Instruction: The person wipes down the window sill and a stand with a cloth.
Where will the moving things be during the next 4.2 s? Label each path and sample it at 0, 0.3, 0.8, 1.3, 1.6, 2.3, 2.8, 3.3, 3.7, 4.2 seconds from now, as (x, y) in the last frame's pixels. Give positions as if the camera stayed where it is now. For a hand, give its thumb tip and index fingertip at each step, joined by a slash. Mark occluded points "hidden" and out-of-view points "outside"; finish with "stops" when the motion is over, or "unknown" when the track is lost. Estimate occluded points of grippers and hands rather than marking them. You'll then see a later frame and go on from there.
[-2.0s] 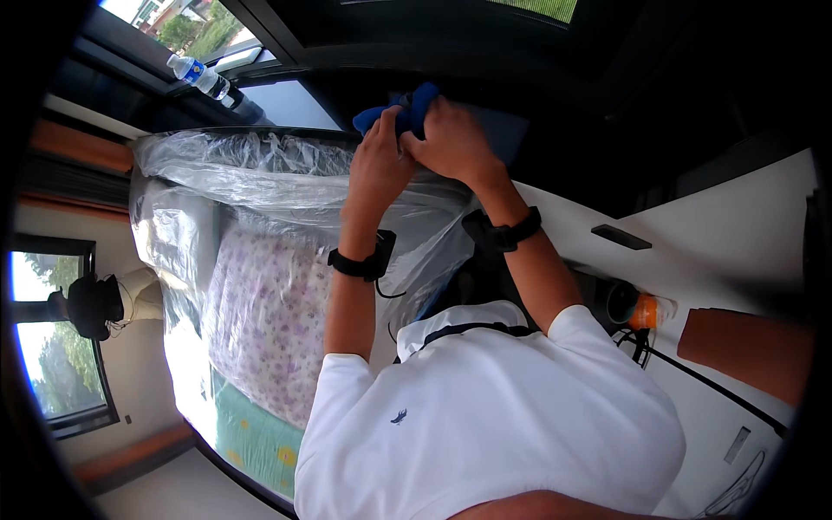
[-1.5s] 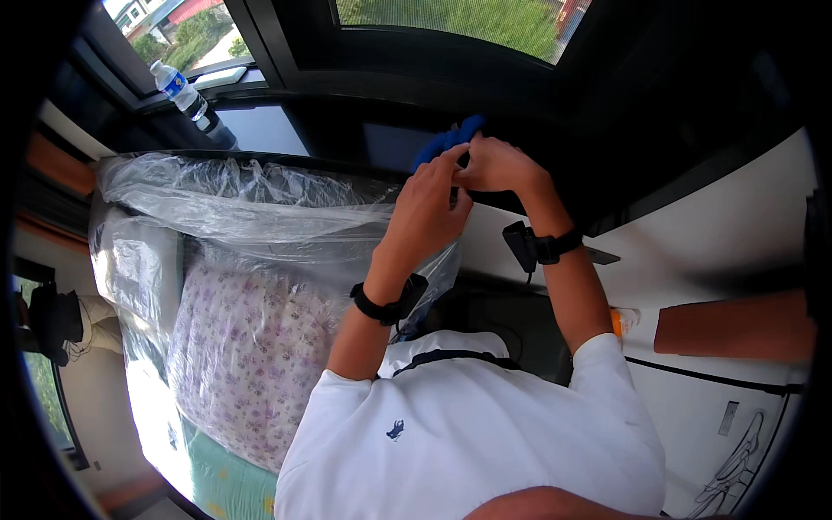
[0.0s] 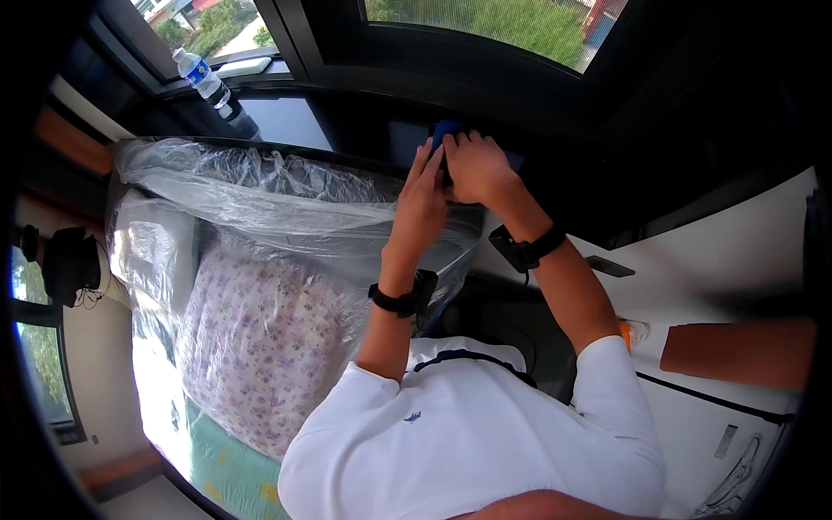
blue and gray cleaning cloth: (446, 138) (418, 129) (316, 114) (267, 116) (260, 112) (350, 125) (491, 169) (350, 115) (469, 126) (445, 136)
left hand: (437, 186)/(441, 145) (416, 179)/(417, 137) (323, 162)/(306, 127) (273, 149)/(252, 128) (261, 146)/(239, 129) (334, 161)/(335, 129) (452, 204)/(467, 170) (370, 129)/(353, 106) (495, 151)/(493, 129) (477, 168)/(464, 143)
right hand: (450, 182)/(456, 138) (434, 170)/(422, 128) (320, 137)/(318, 114) (274, 139)/(271, 117) (255, 137)/(252, 113) (348, 168)/(360, 118) (473, 212)/(502, 163) (344, 149)/(355, 112) (446, 173)/(455, 145) (441, 176)/(447, 147)

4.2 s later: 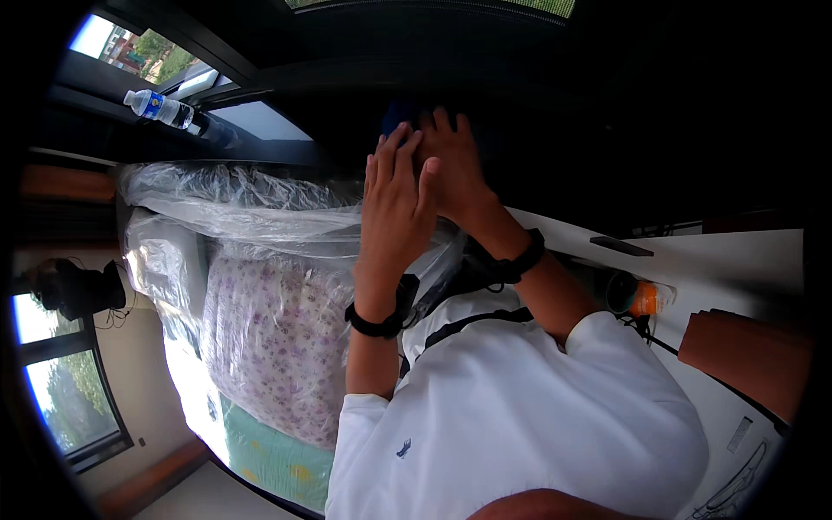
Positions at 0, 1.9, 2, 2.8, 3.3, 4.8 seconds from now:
blue and gray cleaning cloth: (406, 120) (358, 368) (361, 367) (317, 381) (327, 427) (304, 401)
left hand: (435, 164)/(421, 130) (367, 381)/(356, 372) (367, 380)/(359, 373) (323, 418)/(326, 413) (321, 446)/(323, 440) (331, 416)/(321, 419)
right hand: (406, 167)/(410, 131) (334, 374)/(362, 356) (334, 372)/(365, 354) (304, 350)/(315, 344) (323, 421)/(314, 409) (306, 402)/(298, 403)

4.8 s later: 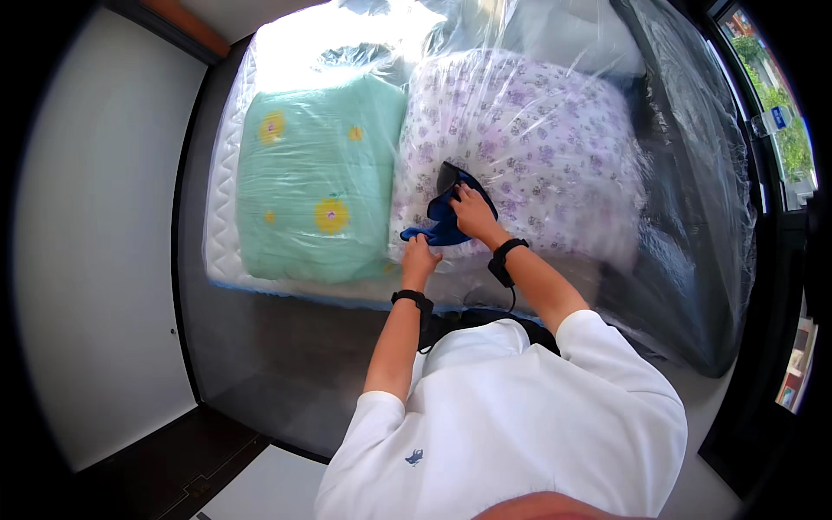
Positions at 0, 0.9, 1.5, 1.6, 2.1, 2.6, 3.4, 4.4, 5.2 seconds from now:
blue and gray cleaning cloth: (450, 212) (406, 242) (306, 239) (316, 237) (294, 209) (362, 232) (272, 242) (258, 205) (290, 129)
left hand: (435, 252)/(420, 237) (385, 245)/(381, 238) (300, 249)/(296, 233) (306, 249)/(300, 229) (290, 261)/(266, 239) (295, 265)/(270, 239) (276, 268)/(277, 258) (256, 225)/(251, 203) (295, 144)/(296, 123)
right hand: (457, 219)/(446, 205) (422, 232)/(411, 203) (315, 267)/(303, 243) (329, 260)/(316, 234) (292, 247)/(280, 220) (367, 245)/(355, 229) (281, 261)/(265, 249) (318, 235)/(327, 223) (313, 212)/(327, 200)

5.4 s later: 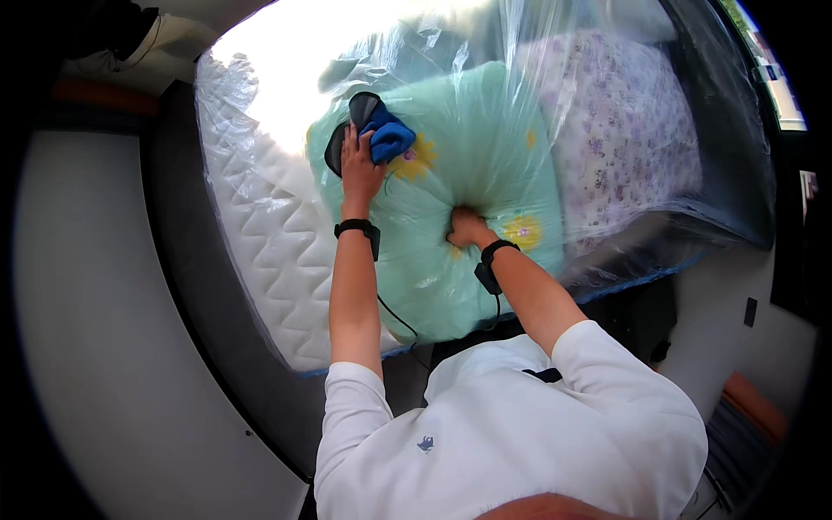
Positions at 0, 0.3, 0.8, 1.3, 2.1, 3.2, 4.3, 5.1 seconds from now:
blue and gray cleaning cloth: (372, 134) (333, 177) (390, 328) (347, 271) (465, 234) (458, 139) (539, 127) (504, 205)
left hand: (380, 150)/(370, 128) (346, 184)/(327, 178) (393, 323)/(393, 332) (373, 290)/(359, 280) (428, 297)/(388, 275) (442, 285)/(393, 250) (442, 246)/(396, 224) unknown
right hand: (451, 235)/(454, 214) (451, 231)/(453, 213) (454, 224)/(454, 210) (462, 239)/(452, 215) (475, 238)/(467, 210) (436, 141)/(441, 113) (536, 150)/(528, 126) (520, 222)/(499, 210)

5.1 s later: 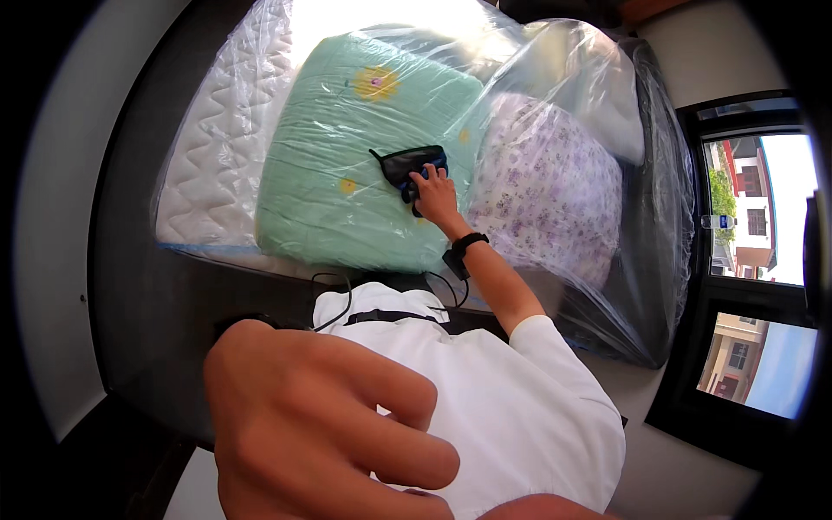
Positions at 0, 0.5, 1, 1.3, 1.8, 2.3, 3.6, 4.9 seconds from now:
blue and gray cleaning cloth: (413, 172) (370, 215) (407, 211) (433, 205) (411, 237) (400, 236) (583, 200) (513, 187)
right hand: (418, 195)/(407, 173) (385, 227)/(368, 212) (419, 226)/(405, 207) (422, 225)/(419, 201) (422, 259)/(414, 248) (404, 258)/(396, 242) (568, 203)/(578, 195) (524, 205)/(516, 191)

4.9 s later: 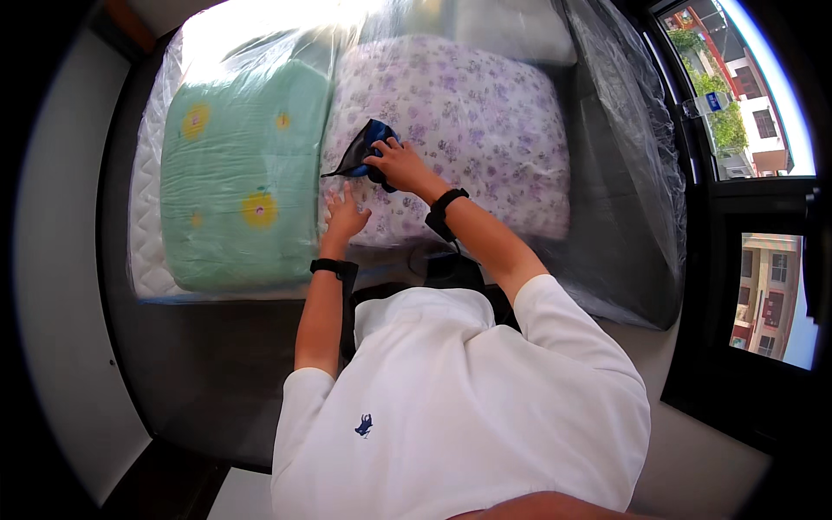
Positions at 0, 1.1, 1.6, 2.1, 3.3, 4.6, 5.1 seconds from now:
blue and gray cleaning cloth: (367, 151) (517, 138) (432, 196) (410, 166) (323, 149) (440, 161) (511, 153)
left hand: (367, 210)/(345, 181) (363, 208)/(329, 185) (417, 209)/(412, 180) (399, 146)/(391, 131) (330, 166)/(317, 154) (390, 189)/(382, 152) (384, 204)/(373, 162)
right hand: (392, 165)/(372, 154) (499, 149)/(514, 133) (452, 203)/(448, 177) (490, 177)/(489, 166) (481, 183)/(481, 176) (425, 175)/(420, 144) (529, 169)/(530, 146)

